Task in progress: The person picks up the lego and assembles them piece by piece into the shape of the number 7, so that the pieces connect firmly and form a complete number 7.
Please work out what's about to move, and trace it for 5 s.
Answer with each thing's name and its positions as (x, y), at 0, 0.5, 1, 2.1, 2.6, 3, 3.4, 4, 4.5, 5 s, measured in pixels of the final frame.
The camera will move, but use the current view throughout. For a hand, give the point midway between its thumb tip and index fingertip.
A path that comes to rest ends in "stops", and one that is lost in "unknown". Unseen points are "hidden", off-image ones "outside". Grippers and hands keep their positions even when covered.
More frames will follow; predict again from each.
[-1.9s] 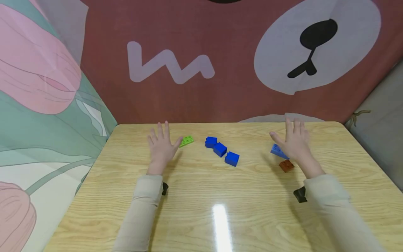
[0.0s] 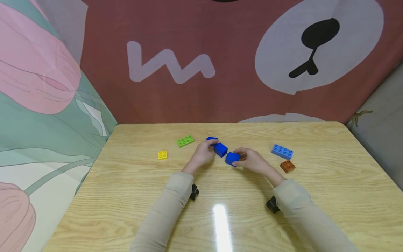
dark blue square brick: (232, 159) (235, 160) (236, 159) (230, 158) (224, 158) (221, 158) (218, 158) (213, 159) stops
dark blue square brick: (220, 149) (224, 155) (221, 155) (209, 150) (209, 148) (208, 147) (208, 148) (209, 148) stops
left hand: (218, 147) (222, 151) (221, 156) (211, 147) (211, 145) (211, 145) (211, 146) (213, 148) stops
right hand: (235, 158) (238, 159) (239, 159) (235, 160) (230, 160) (226, 160) (224, 159) (219, 159) (217, 158) (215, 155)

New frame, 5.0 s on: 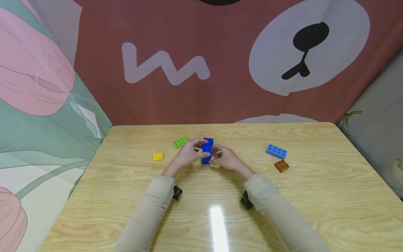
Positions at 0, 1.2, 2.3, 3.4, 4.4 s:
left hand: (211, 148) (208, 146) (207, 146) (206, 148) (201, 151)
right hand: (211, 156) (209, 149) stops

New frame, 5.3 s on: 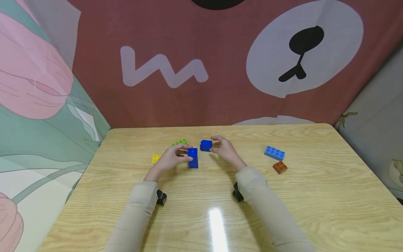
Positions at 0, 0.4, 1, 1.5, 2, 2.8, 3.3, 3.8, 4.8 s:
dark blue square brick: (193, 163) (194, 163) (193, 163) (199, 163) (206, 161) (211, 160) stops
dark blue square brick: (193, 154) (193, 154) (193, 153) (198, 153) (206, 151) (211, 152) stops
dark blue square brick: (206, 146) (206, 145) (207, 146) (215, 140) (222, 138) (216, 137) (212, 140) stops
left hand: (194, 153) (194, 153) (194, 153) (200, 152) (208, 150) (209, 140) (209, 135) stops
right hand: (212, 143) (211, 143) (211, 145) (219, 140) (225, 137) (220, 136) (215, 139) stops

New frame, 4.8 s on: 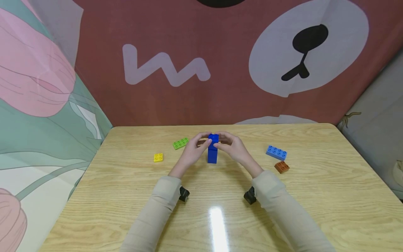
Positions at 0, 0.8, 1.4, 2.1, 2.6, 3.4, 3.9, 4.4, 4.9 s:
left hand: (213, 136) (213, 136) (213, 138) (212, 139) (212, 139) (204, 135) (184, 139) (179, 143) (179, 146)

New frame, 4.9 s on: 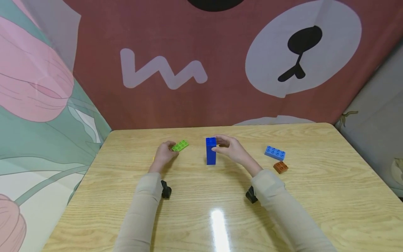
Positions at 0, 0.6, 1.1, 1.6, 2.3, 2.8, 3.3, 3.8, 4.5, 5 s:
lime green lego plate: (180, 146) (182, 144) (189, 134) (198, 134) (205, 139) (205, 140) (206, 140) (207, 140) stops
left hand: (178, 148) (181, 147) (187, 137) (196, 136) (202, 139) (207, 140) (210, 142) stops

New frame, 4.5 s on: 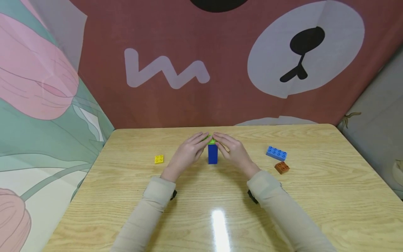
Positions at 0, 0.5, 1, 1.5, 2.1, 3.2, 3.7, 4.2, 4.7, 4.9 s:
small yellow lego plate: (159, 159) (159, 159) (159, 159) (159, 159) (159, 159) (159, 159) (160, 160) (169, 148) (185, 145) (189, 144)
left hand: (210, 143) (211, 143) (210, 143) (182, 137) (158, 150) (158, 161) (162, 161) (173, 149) (189, 144) (191, 144)

